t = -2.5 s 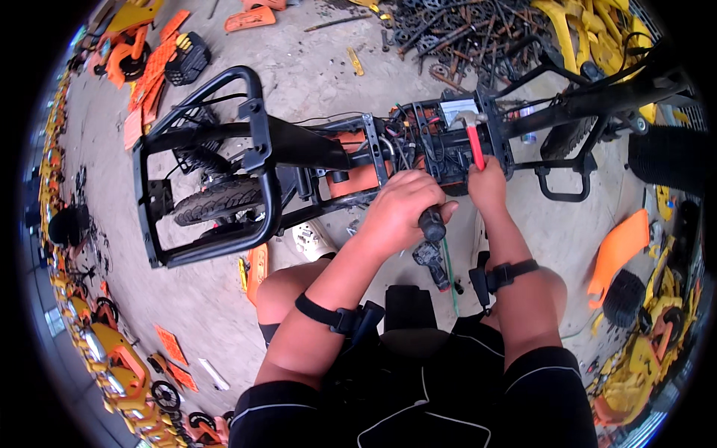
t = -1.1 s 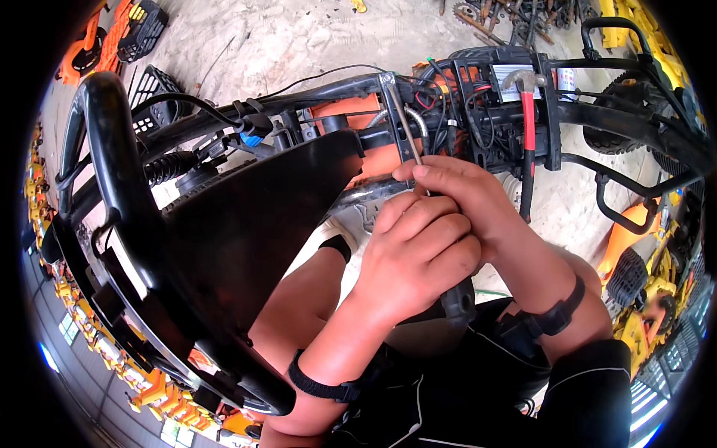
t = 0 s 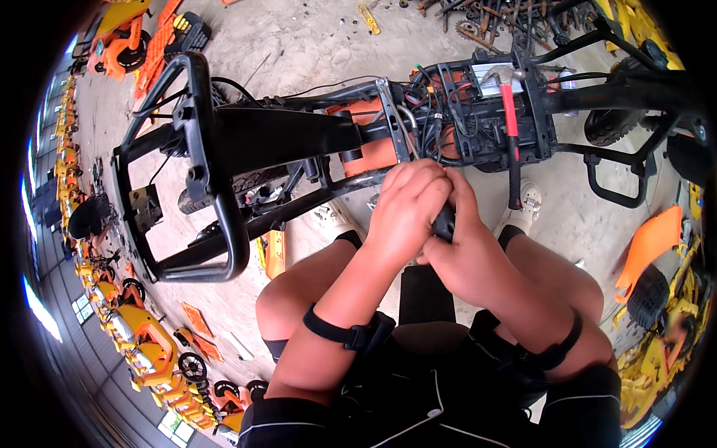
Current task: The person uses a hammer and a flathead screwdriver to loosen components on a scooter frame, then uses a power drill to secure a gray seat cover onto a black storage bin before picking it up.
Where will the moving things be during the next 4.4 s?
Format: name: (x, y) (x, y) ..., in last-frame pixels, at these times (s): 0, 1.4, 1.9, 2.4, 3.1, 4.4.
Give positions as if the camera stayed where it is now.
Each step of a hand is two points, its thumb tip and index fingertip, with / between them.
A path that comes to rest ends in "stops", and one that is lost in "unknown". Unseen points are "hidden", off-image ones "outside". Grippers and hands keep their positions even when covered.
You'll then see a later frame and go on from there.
long black-handled flathead screwdriver: (423, 179) (404, 155) (412, 163) hidden hidden hidden
left hand: (443, 205)/(447, 187) (224, 183)/(244, 203) (230, 175)/(247, 194) (258, 168)/(270, 183) (279, 180)/(272, 189) (309, 224)/(317, 208)
right hand: (430, 237)/(452, 167) (399, 189)/(400, 183) (414, 182)/(423, 176) (462, 131)/(461, 110) (451, 131)/(460, 104) (462, 78)/(471, 77)

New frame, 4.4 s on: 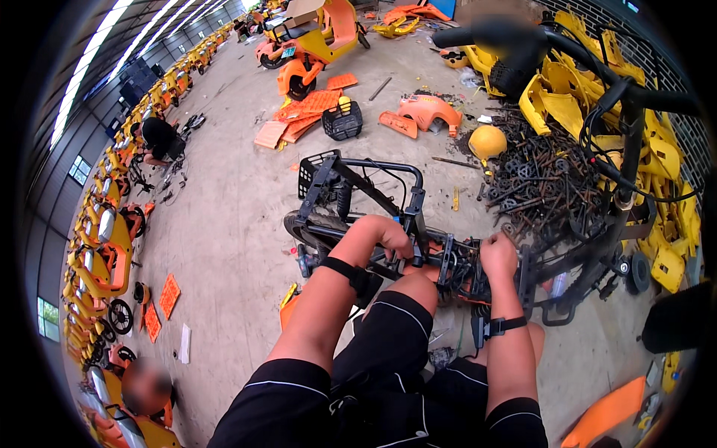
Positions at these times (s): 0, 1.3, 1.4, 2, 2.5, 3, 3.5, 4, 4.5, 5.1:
long black-handled flathead screwdriver: hidden (469, 255) (467, 255) (462, 262) (523, 265) (520, 275) stops
left hand: (411, 259)/(409, 261) (408, 258)/(412, 249) (408, 258)/(412, 249) (406, 254)/(411, 244) (401, 241)/(391, 231) (401, 240)/(392, 226) (410, 236)/(399, 226) (395, 211)/(376, 207) (398, 212)/(377, 208) (387, 207)/(373, 209)
right hand: (488, 240)/(492, 242) (475, 260)/(479, 258) (474, 261)/(478, 260) (463, 271)/(467, 268) (517, 277)/(524, 268) (503, 296)/(518, 297) (573, 303)/(561, 284) (503, 314)/(502, 314) (446, 316)/(445, 314) (434, 372)/(440, 370)

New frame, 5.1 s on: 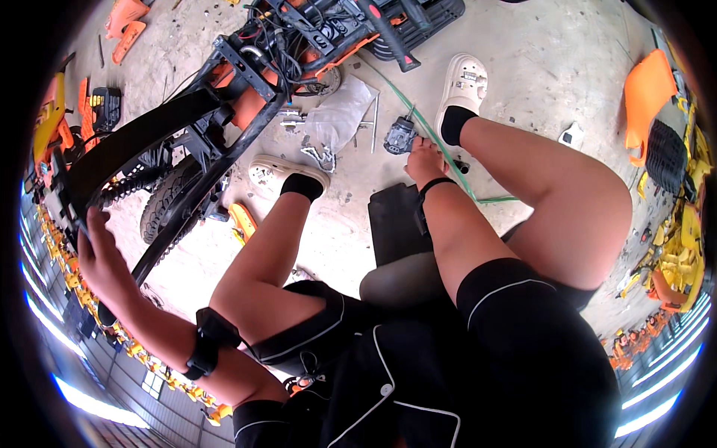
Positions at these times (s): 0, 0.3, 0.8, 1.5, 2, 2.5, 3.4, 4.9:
gray and black impact wrench: (408, 140) (405, 139) (296, 129) (183, 53) (174, 49) (179, 59) (194, 54) (200, 52)
left hand: (90, 211)/(102, 213) (82, 221)/(86, 219) (98, 200)/(109, 216) (101, 199)/(104, 231) (103, 197)/(103, 225) (106, 200)/(110, 235) (109, 199)/(113, 232) (106, 201)/(113, 228)
right hand: (417, 154)/(421, 144) (417, 140)/(419, 137) (309, 137)/(303, 124) (215, 41)/(224, 39) (206, 41)/(223, 29) (211, 48)/(220, 46) (217, 40)/(225, 37) (220, 39)/(228, 39)

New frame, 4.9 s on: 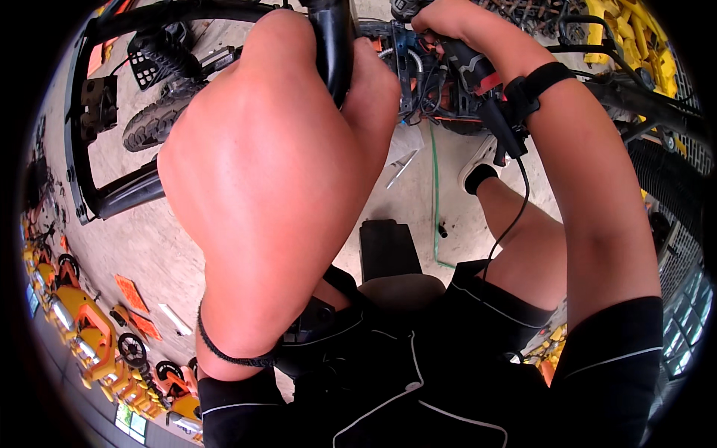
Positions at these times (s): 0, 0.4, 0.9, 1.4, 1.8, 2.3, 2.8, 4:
gray and black impact wrench: (454, 50) (464, 44) (446, 29) (454, 30) (455, 31) (435, 41) (432, 26) hidden
left hand: (352, 58)/(301, 93) (356, 56)/(304, 92) (339, 58)/(296, 74) (349, 51)/(306, 72) (346, 52)/(310, 71) (342, 54)/(294, 84) (335, 71)/(296, 85) (416, 42)/(401, 36)
right hand: (414, 30)/(422, 38) (420, 29)/(429, 37) (412, 26)/(423, 30) (410, 21)/(419, 23) (423, 23)/(430, 26) (414, 33)/(419, 34) (419, 29)/(429, 37) (447, 81)/(442, 59)

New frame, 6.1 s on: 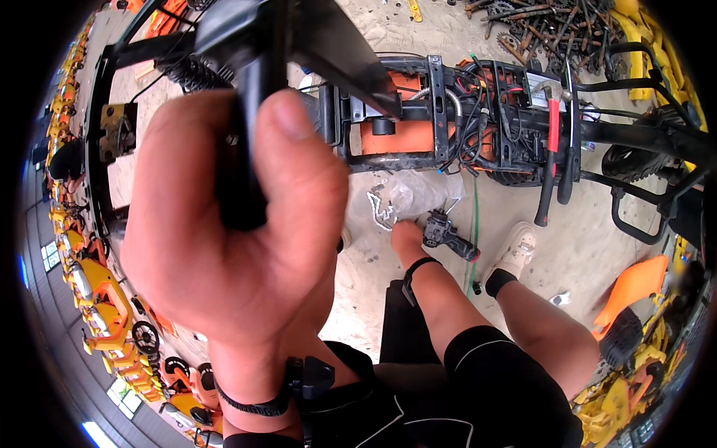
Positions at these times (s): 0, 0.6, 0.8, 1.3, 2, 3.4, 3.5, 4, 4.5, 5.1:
blue cordless drill: (211, 191) (211, 191) (211, 191) (247, 169) (218, 193) hidden hidden hidden hidden hidden
left hand: (267, 89)/(261, 116) (135, 211)/(125, 180) (126, 202)/(137, 198) (259, 164)/(273, 170) (220, 189)/(228, 189) unknown
right hand: (398, 232)/(397, 231) (547, 73)/(530, 63) unknown

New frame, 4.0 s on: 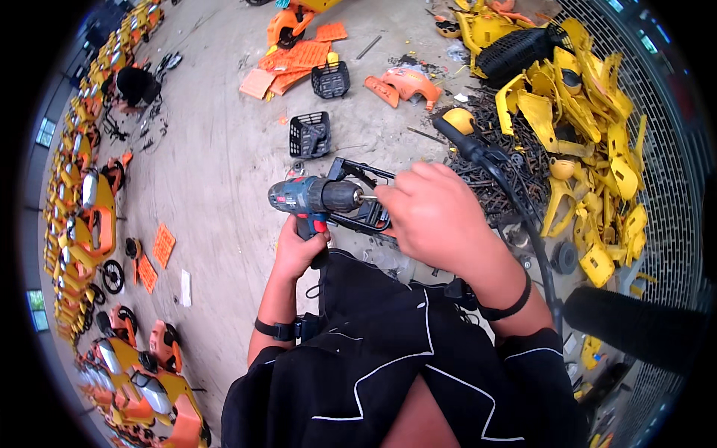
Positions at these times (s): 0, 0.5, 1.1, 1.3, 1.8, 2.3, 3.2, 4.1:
blue cordless drill: (310, 204) (306, 215) (295, 181) (289, 184) (325, 251) (295, 364) (324, 329) (302, 328)
thin metal drill bit: (370, 197) (319, 179) (321, 150) (317, 142) (358, 202) (321, 327) (346, 318) (315, 327)
black storage bin: hidden hidden hidden hidden hidden (358, 347) (358, 347) (357, 329)
left hand: (326, 232)/(318, 216) (322, 249)/(323, 238) (282, 208)/(291, 208) (275, 208)/(288, 209) (311, 281)/(322, 282) (295, 378)/(299, 374) (316, 341)/(315, 341) (300, 342)/(298, 340)
right hand: (397, 213)/(387, 195) (393, 237)/(401, 139) (271, 185)/(301, 152) (286, 212)/(297, 182) (365, 330)/(364, 317) (416, 407)/(412, 408) (352, 364)/(349, 364) (370, 317)/(363, 320)

